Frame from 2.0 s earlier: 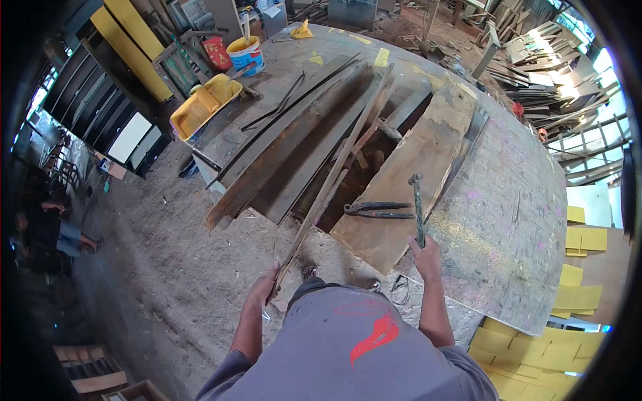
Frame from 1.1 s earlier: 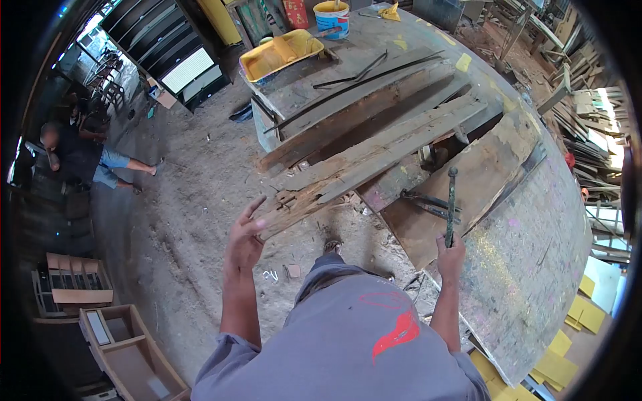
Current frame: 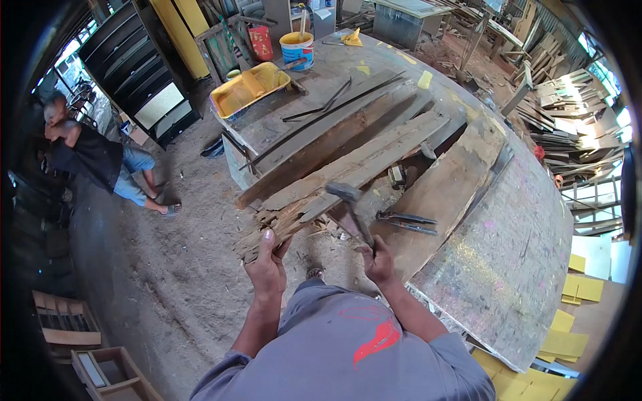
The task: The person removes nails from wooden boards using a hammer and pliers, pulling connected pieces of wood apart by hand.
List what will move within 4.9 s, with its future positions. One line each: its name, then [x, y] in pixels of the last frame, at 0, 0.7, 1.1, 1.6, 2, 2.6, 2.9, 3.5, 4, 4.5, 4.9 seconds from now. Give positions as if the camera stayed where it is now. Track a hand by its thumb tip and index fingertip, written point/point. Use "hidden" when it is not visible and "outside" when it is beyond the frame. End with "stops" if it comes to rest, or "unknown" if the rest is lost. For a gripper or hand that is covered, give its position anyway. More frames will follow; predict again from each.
weathered wooden plank with splintered end: [351, 172] [346, 175] [331, 178] [322, 185] [317, 185] [319, 180] [319, 175] [316, 176] [325, 173] [324, 174] [329, 169]
claw hammer with dark green handle: [356, 215] [384, 221] [390, 234] [364, 217] [374, 218] [351, 205] [351, 208] [414, 182] [377, 212] [397, 219] [440, 199]
right hand: [360, 245]/[365, 243] [372, 248]/[372, 248] [366, 255]/[370, 250] [358, 248]/[366, 249] [354, 252]/[364, 252] [356, 231]/[366, 230] [354, 231]/[365, 223] [372, 233]/[374, 238] [353, 244]/[363, 245] [385, 242]/[392, 245] [427, 226]/[434, 213]

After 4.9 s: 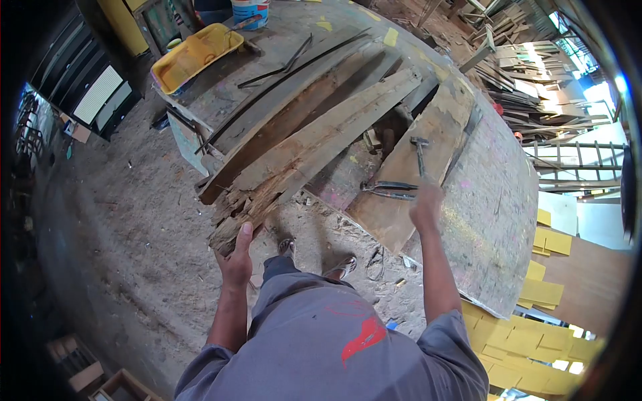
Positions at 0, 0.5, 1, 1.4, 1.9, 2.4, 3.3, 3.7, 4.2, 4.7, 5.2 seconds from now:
weathered wooden plank with splintered end: [316, 145] [313, 152] [344, 157] [343, 157] [341, 169] [339, 162] [346, 155] [339, 157] [317, 168] stops
black pincer pliers: [389, 189] [380, 198] [354, 207] [351, 221] [345, 227] [335, 239] [387, 245] [378, 238] [336, 209] [341, 199] [343, 206]
left hand: [246, 225]/[243, 208] [257, 236]/[253, 223] [270, 243]/[270, 217] [272, 246]/[271, 219] [271, 303]/[272, 241] [275, 245]/[290, 254] [295, 224]/[318, 241] [268, 250]/[290, 258] [233, 266]/[263, 277] [240, 271]/[253, 273] [237, 269]/[258, 275]
right hand: [414, 194]/[421, 180] [380, 213]/[385, 212] [362, 227]/[355, 220] [363, 233]/[350, 227] [349, 238]/[346, 248] [328, 250]/[337, 261] [381, 260]/[376, 257] [375, 249]/[372, 235] [338, 223]/[339, 212] [347, 208]/[342, 195] [346, 215]/[348, 221]

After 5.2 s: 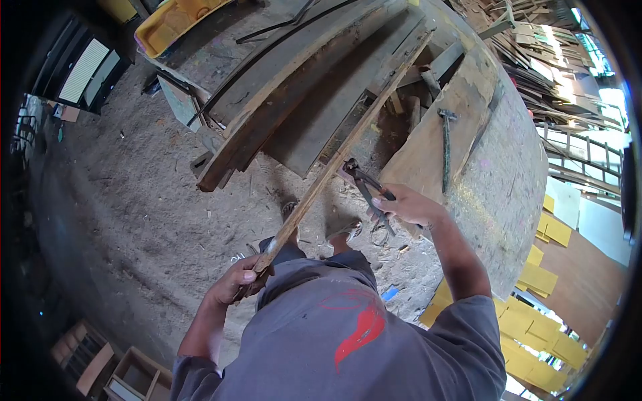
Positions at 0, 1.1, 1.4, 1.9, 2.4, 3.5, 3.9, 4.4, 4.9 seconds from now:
weathered wooden plank with splintered end: [346, 150] [346, 147] [346, 147] [347, 145] [348, 147] [349, 130] [342, 127] [344, 133] [358, 135]
black pincer pliers: [369, 188] [373, 184] [373, 185] [368, 186] [374, 184] [406, 137] [406, 123] [407, 118] [419, 108]
left hand: [252, 276]/[273, 272] [252, 275]/[272, 271] [249, 274]/[271, 272] [250, 275]/[271, 272] [253, 274]/[273, 271] [234, 265]/[270, 270] [222, 258]/[273, 272] [230, 263]/[272, 272] [257, 273]/[277, 270]
right hand: [374, 201]/[374, 206] [386, 203]/[377, 190] [386, 204]/[377, 196] [370, 216]/[378, 220] [387, 201]/[395, 200] [414, 148]/[404, 139] [412, 137]/[407, 130] [413, 135]/[416, 141] [439, 120]/[437, 116]

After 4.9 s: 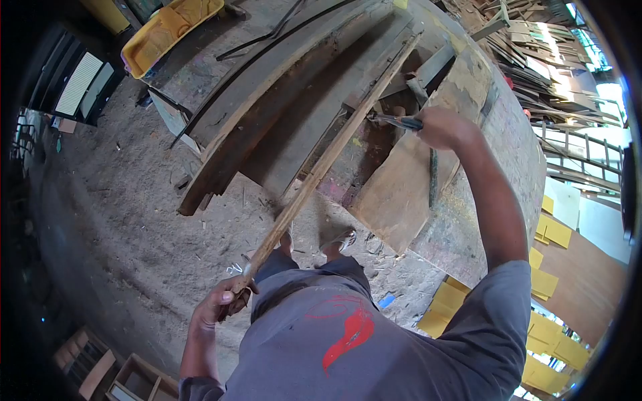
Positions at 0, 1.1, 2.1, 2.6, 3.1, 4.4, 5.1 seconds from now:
weathered wooden plank with splintered end: [331, 155] [335, 156] [335, 155] [335, 155] [331, 155] [334, 161] [368, 143]
black pincer pliers: [399, 121] [395, 135] [392, 134] [392, 134] [392, 135] [402, 193] [352, 279]
left hand: [231, 295]/[255, 290] [225, 293]/[251, 289] [224, 294]/[251, 289] [225, 294]/[252, 289] [227, 295]/[254, 292] [230, 296]/[267, 296] [312, 248]/[332, 252]
right hand: [421, 134]/[419, 129] [402, 149]/[411, 157] [402, 149]/[411, 157] [399, 150]/[412, 160] [401, 156]/[418, 156] [401, 217]/[399, 200] [363, 303]/[355, 276]

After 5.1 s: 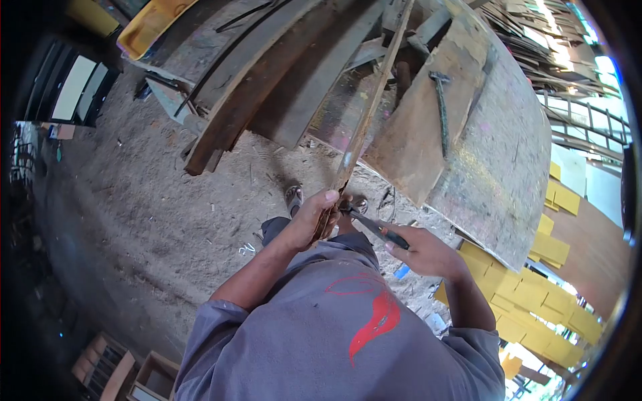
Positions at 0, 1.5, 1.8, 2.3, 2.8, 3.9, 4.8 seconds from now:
weathered wooden plank with splintered end: [373, 105] [372, 111] [375, 100] [390, 133] [382, 155] stops
black pincer pliers: [375, 225] [451, 265] [458, 270] [489, 276] [516, 240] [498, 153] [493, 120]
left hand: [331, 190]/[351, 200] [410, 89]/[410, 100] [435, 98]/[429, 91] [478, 197]/[477, 184] [484, 220]/[479, 220] [470, 161]/[487, 130] [417, 141]/[440, 102]
right hand: [390, 251]/[378, 222] [464, 273]/[447, 269] [466, 286]/[457, 272] [492, 286]/[492, 285] [518, 251]/[519, 251] [524, 153]/[511, 147] [512, 120]/[497, 109]

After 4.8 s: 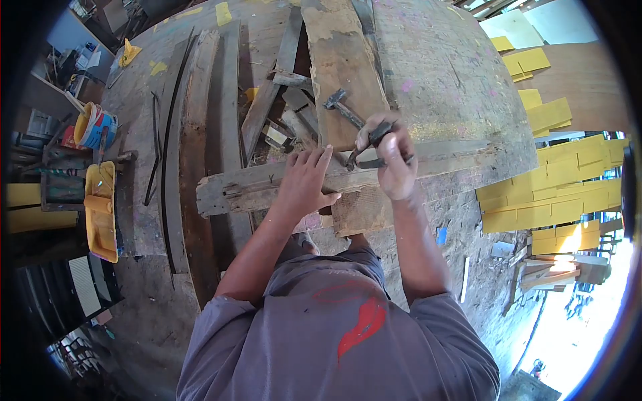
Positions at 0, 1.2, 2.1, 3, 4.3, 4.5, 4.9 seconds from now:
weathered wooden plank with splintered end: [349, 176] [353, 167] [354, 169] [378, 171] [340, 179] [339, 174] [322, 179]
black pincer pliers: [373, 150] [385, 152] [383, 144] [395, 142] [389, 135] [329, 133] [264, 150]
left hand: [336, 196]/[328, 146] [335, 197]/[328, 144] [336, 196]/[328, 144] [385, 174]/[385, 140] [349, 154]/[339, 105] [261, 205]/[246, 150] [256, 215]/[245, 159]
right hand: [393, 133]/[373, 127] [434, 128]/[407, 130] [418, 108]/[394, 116] [374, 139]/[372, 143] [447, 87]/[420, 95] [385, 84]/[356, 87] [284, 114]/[268, 112]

